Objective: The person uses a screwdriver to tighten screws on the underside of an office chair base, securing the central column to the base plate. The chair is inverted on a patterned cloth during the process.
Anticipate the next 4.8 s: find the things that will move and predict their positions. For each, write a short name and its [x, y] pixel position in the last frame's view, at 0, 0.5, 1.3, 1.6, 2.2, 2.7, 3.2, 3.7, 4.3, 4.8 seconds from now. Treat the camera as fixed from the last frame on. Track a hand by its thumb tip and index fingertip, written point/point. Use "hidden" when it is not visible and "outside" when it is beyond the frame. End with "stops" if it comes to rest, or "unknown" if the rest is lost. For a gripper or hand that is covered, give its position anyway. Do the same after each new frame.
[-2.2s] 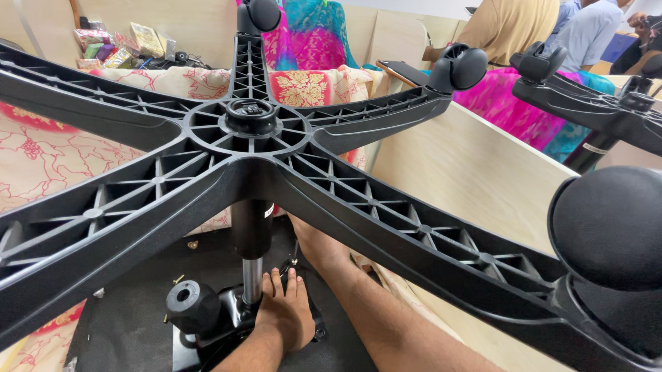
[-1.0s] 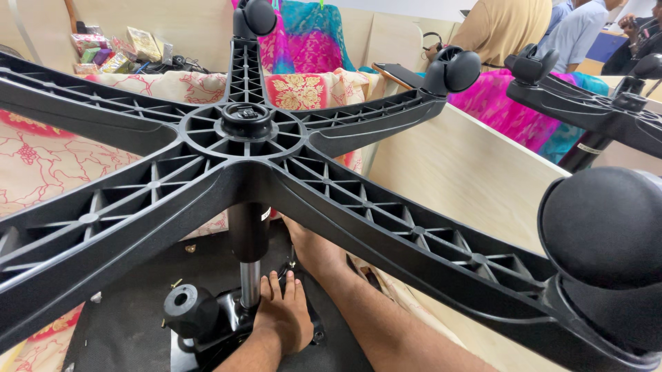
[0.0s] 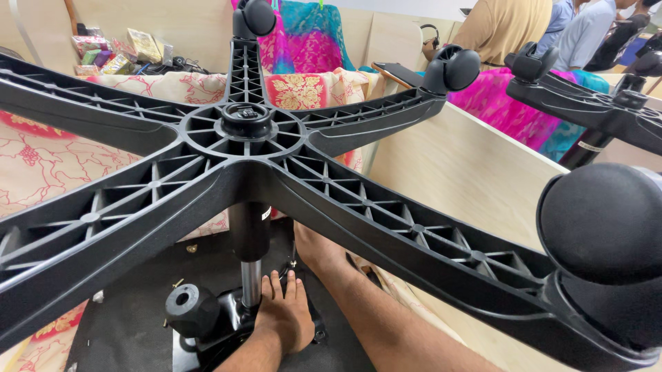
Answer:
black-handled screwdriver: [295, 246] [294, 246] [296, 243] [295, 244] [294, 245] [295, 245] [292, 248] [289, 250] [308, 260] [296, 242]
left hand: [303, 318]/[294, 278] [305, 317]/[294, 277] [305, 320]/[294, 279] [303, 320]/[295, 279] [304, 318]/[295, 279] [307, 320]/[296, 280] [303, 318]/[294, 279] [304, 321]/[294, 281] [307, 326]/[299, 284] [301, 336]/[301, 292]
right hand: [301, 223]/[303, 204] [298, 224]/[290, 203] [302, 226]/[306, 206] [303, 222]/[309, 206] [296, 218]/[290, 200] [304, 219]/[314, 203] [292, 222]/[289, 206] [283, 230]/[287, 223] [329, 280]/[337, 280] [293, 272]/[292, 257]

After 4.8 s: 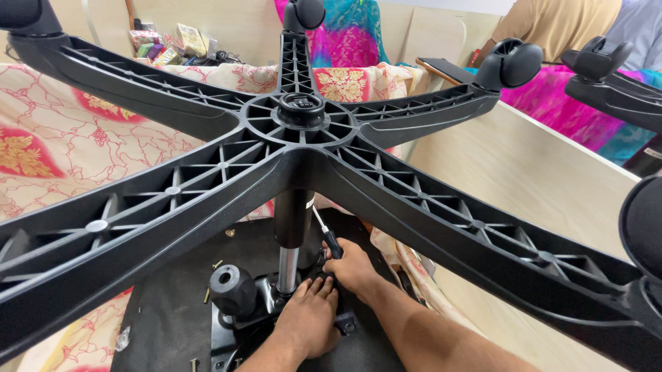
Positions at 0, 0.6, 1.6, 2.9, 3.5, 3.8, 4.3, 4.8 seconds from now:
black-handled screwdriver: [329, 237] [322, 239] [342, 263] [301, 329] [204, 352] [127, 314] [127, 314] [140, 312]
black five-leg chair base with column and mounting plate: [300, 123] [300, 123] [300, 123] [296, 129] [277, 132] [292, 137] [261, 136] [253, 143]
left hand: [331, 329]/[332, 286] [330, 328]/[332, 294] [328, 360]/[326, 357] [260, 342]/[255, 333] [177, 323]/[182, 316] [131, 307]/[148, 324] [130, 308]/[144, 327] [141, 315]/[151, 296]
right hand: [326, 266]/[325, 251] [319, 269]/[321, 263] [336, 297]/[340, 294] [282, 359]/[294, 365] outside [166, 346]/[171, 331] [141, 290]/[173, 247] [140, 249]/[201, 191]

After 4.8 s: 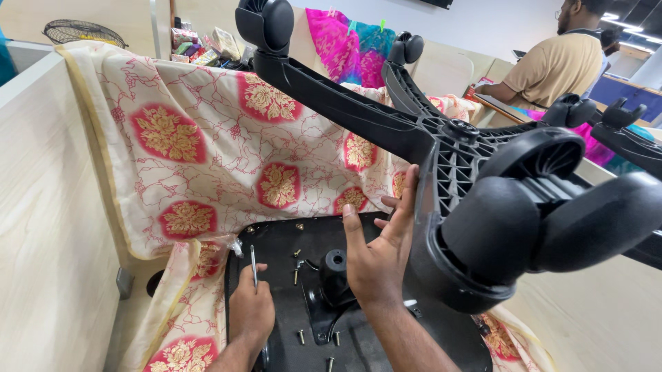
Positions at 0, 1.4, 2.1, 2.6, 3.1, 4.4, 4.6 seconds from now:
black-handled screwdriver: [255, 281] [269, 227] [288, 216] [278, 204] [274, 201] [266, 195] [265, 197]
left hand: [260, 283]/[261, 268] [239, 221]/[254, 234] [263, 241]/[257, 229] [261, 244]/[252, 228] stops
right hand: [347, 214]/[417, 173] [279, 237]/[290, 224] [292, 215]/[301, 205] [280, 199]/[291, 189] [274, 194]/[285, 184] [262, 178]/[277, 177] [259, 180]/[274, 179]

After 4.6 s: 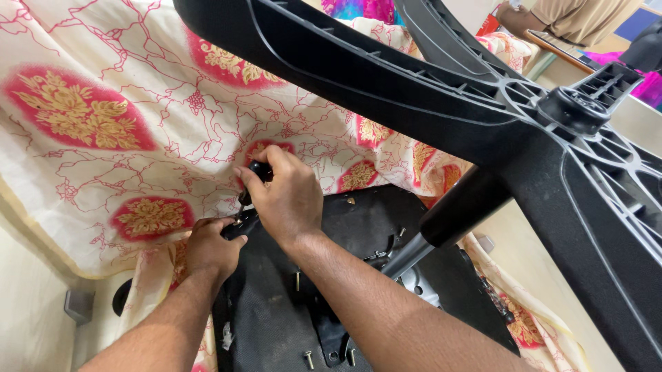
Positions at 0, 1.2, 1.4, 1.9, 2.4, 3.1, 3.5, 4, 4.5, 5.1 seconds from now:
right hand: [237, 170]/[259, 167] [232, 171]/[244, 140] [240, 164]/[241, 142] [233, 166]/[242, 149] [238, 161]/[245, 140] [243, 157]/[247, 138] [247, 159]/[238, 141] [236, 157]/[242, 147] [249, 154]/[243, 135] [246, 150]/[243, 132]

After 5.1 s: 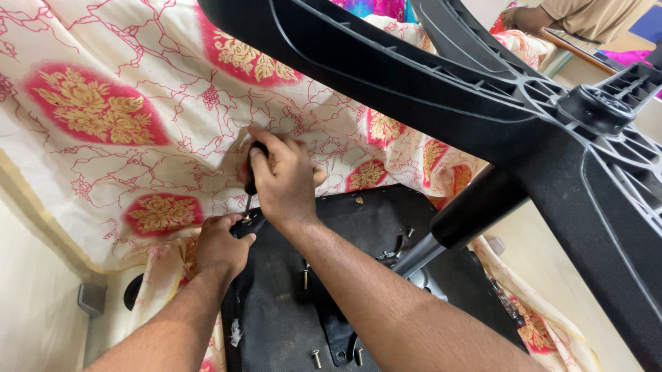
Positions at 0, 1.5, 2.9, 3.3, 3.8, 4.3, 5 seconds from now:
right hand: [254, 151]/[251, 132] [251, 162]/[247, 140] [244, 163]/[248, 141] [236, 162]/[249, 149] [247, 156]/[254, 142] [255, 161]/[255, 137] [262, 164]/[255, 145]

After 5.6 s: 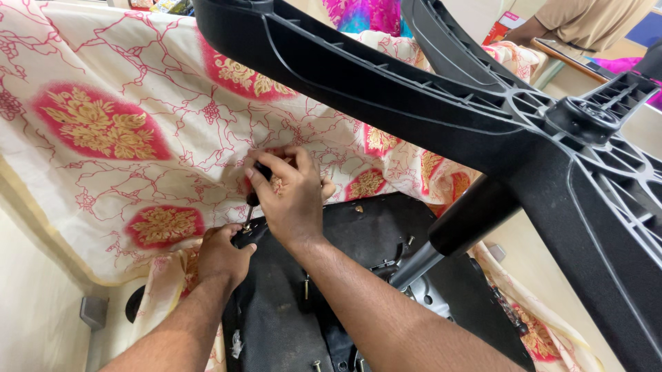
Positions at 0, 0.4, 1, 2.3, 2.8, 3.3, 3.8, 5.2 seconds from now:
black-handled screwdriver: [254, 196] [257, 198] [254, 193] [264, 191] [268, 188] [264, 191] [265, 191] [266, 184]
small brass-colored screw: [247, 229] [246, 230] [248, 228] [257, 225] [256, 223] [254, 227] [251, 225] [262, 216]
left hand: [252, 245]/[237, 227] [252, 245]/[237, 227] [257, 248]/[238, 224] [265, 259]/[235, 222] [264, 257]/[233, 217] [264, 260]/[232, 222] [261, 259]/[229, 223] [284, 252]/[236, 220]
right hand: [252, 178]/[258, 161] [254, 170]/[256, 160] [252, 167]/[255, 156] [265, 166]/[267, 154] [277, 155]/[277, 145] [272, 159]/[272, 147] [277, 158]/[273, 146] [262, 154]/[266, 141]

